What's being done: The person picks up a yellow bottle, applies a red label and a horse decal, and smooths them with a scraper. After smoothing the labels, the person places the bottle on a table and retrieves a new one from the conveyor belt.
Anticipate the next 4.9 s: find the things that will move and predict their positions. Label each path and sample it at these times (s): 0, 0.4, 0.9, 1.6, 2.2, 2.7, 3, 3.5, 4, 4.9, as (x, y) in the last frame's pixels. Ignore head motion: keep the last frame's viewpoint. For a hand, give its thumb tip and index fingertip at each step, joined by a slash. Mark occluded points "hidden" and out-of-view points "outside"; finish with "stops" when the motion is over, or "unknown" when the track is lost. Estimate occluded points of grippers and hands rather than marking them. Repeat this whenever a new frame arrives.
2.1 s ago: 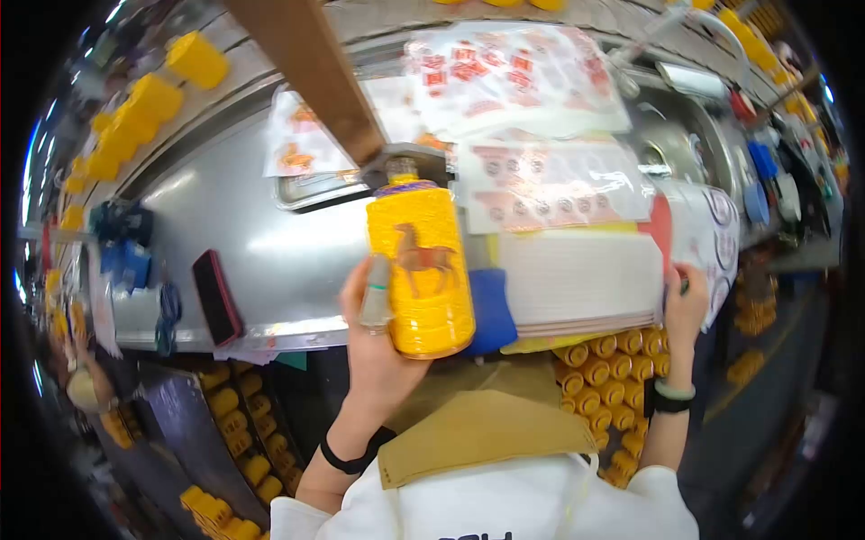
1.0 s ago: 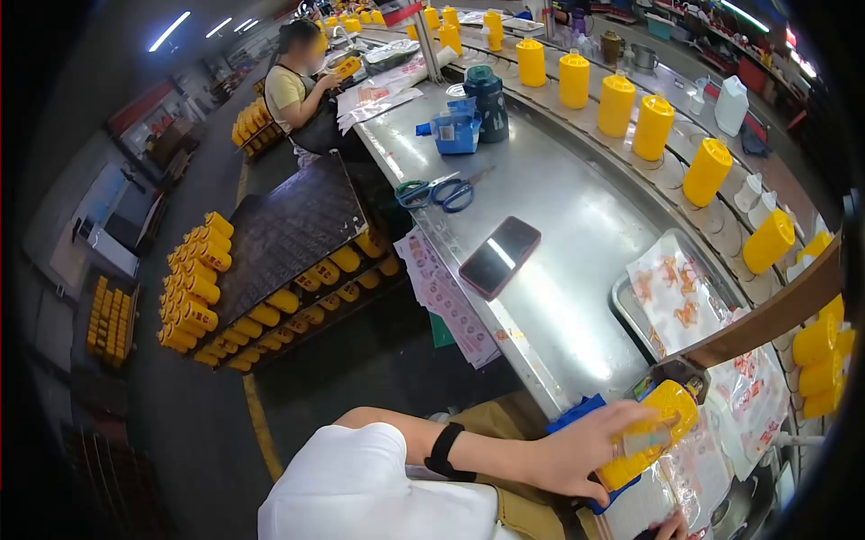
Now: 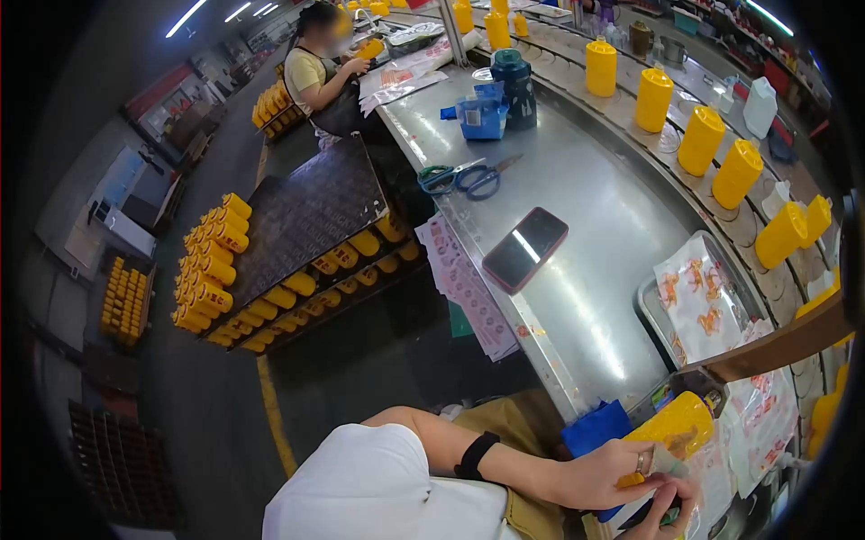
green and black scraper: (670, 514) (656, 514) (645, 503) (652, 502) (655, 500) (655, 499) (655, 499) (639, 508) (667, 465) (644, 494)
left hand: (649, 486)/(664, 472) (620, 481)/(649, 436) (616, 491)/(658, 415) unknown
right hand: (672, 484)/(677, 472) (650, 489)/(655, 493) (638, 476)/(644, 483) (639, 477)/(649, 479) (641, 477)/(652, 478) (640, 476)/(651, 477) (640, 476)/(651, 477) (663, 486)/(663, 474) (671, 478)/(690, 452) (655, 493)/(669, 483)

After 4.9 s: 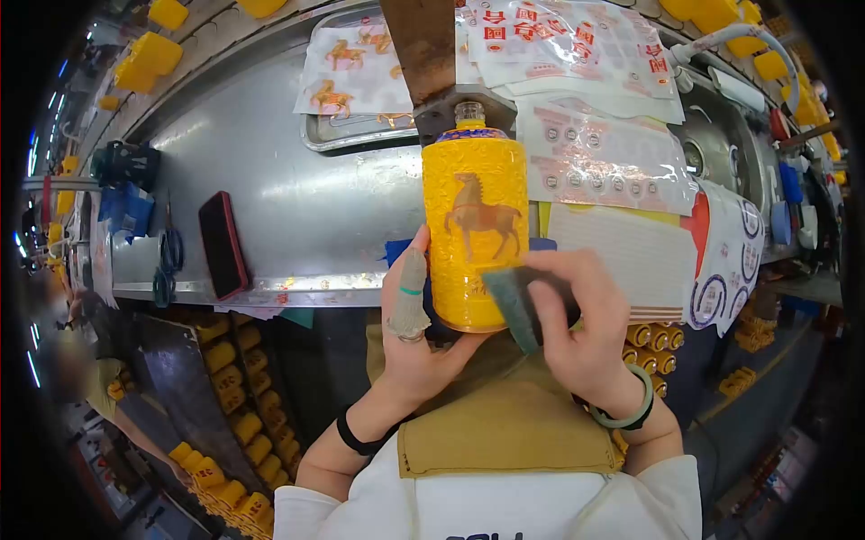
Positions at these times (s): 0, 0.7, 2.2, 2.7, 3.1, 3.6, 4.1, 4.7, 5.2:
green and black scraper: (524, 305) (489, 321) (564, 307) (554, 308) (513, 322) (561, 310) (558, 287) (579, 267) (567, 215)
small red character decal: (478, 285) hidden (485, 267) (486, 281) (484, 282) (489, 281) stops
left hand: (497, 325)/(419, 238) (489, 309)/(423, 224) (469, 306)/(466, 280) (467, 308)/(466, 287) (465, 310)/(443, 272) (466, 310)/(446, 273) (479, 272)/(425, 178) (479, 264)/(425, 170) (484, 293)/(412, 189)
right hand: (543, 284)/(540, 260) (501, 297)/(505, 283) (574, 282)/(576, 275) (567, 284)/(568, 276) (526, 295)/(531, 289) (565, 287)/(571, 283) (576, 268)/(570, 247) (577, 256)/(589, 228) (579, 191)/(596, 168)

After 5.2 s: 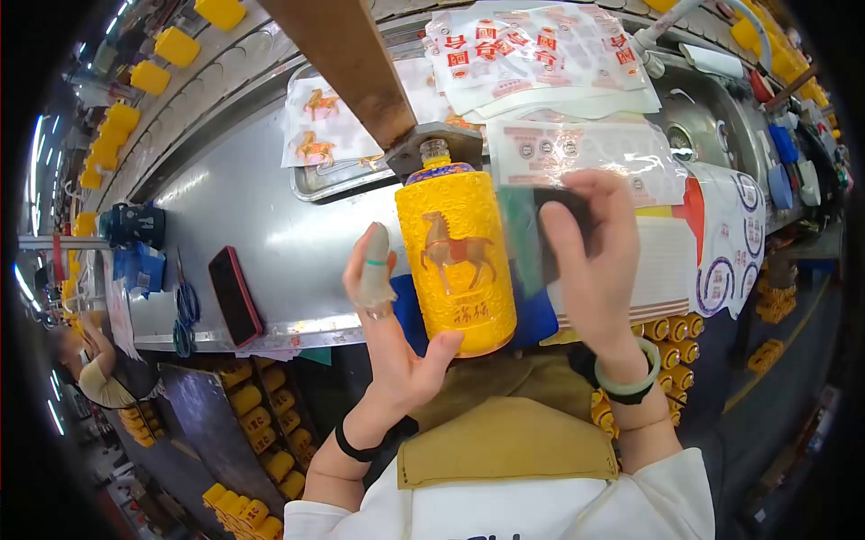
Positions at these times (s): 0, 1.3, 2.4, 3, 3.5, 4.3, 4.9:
yellow bottle with horse decal: (456, 259) (460, 262) (458, 256) (458, 305) (599, 306) (615, 476) (595, 453)
green and black scraper: (537, 235) (444, 227) (481, 348) (683, 168) (759, 348) hidden hidden
left hand: (465, 321)/(388, 232) (496, 341)/(406, 249) (332, 327)/(398, 230) (446, 307)/(480, 257) (634, 427)/(631, 251) (641, 399)/(662, 311) (691, 493)/(731, 424)
right hand: (545, 209)/(559, 182) (461, 228)/(437, 188) (504, 351)/(482, 356) (640, 151)/(624, 140) (755, 361)/(754, 333) (618, 486)/(617, 486) (598, 458)/(593, 460)

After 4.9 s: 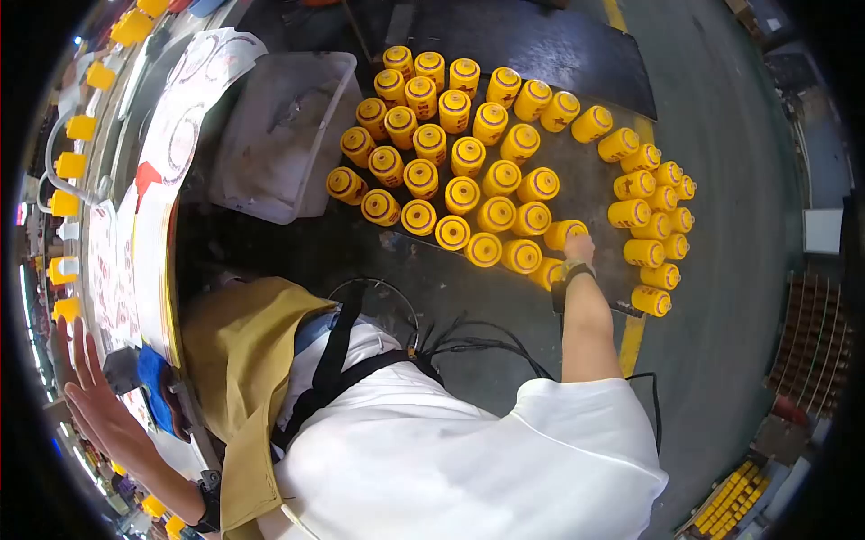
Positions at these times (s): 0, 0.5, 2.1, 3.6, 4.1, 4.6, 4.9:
yellow bottle with horse decal: (565, 235) (492, 265) hidden hidden hidden hidden hidden
plain yellow bottle: hidden hidden (112, 439) (120, 417) (122, 394) stops
green and black scraper: hidden (399, 91) hidden hidden (115, 373) (137, 297) (110, 277)
left hand: (72, 389)/(61, 333) (94, 428)/(87, 397) (99, 429)/(107, 448) (114, 424)/(118, 409) (110, 394)/(120, 386) (119, 390)/(125, 389) (118, 389)/(122, 391)
right hand: (573, 233)/(577, 239) (371, 90)/(374, 90) (64, 286)/(71, 277) (110, 430)/(104, 380) (115, 398)/(110, 354) (140, 314)/(142, 302) (113, 295)/(114, 282)

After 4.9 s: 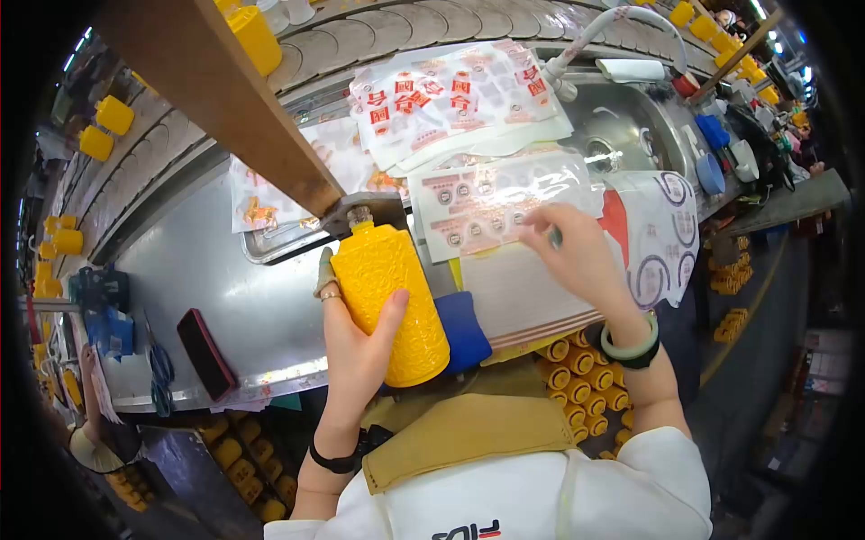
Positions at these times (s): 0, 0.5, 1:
green and black scraper: (554, 236) (662, 204) hidden
right hand: (526, 237)/(533, 224) (649, 203)/(648, 202) (671, 201)/(677, 202)

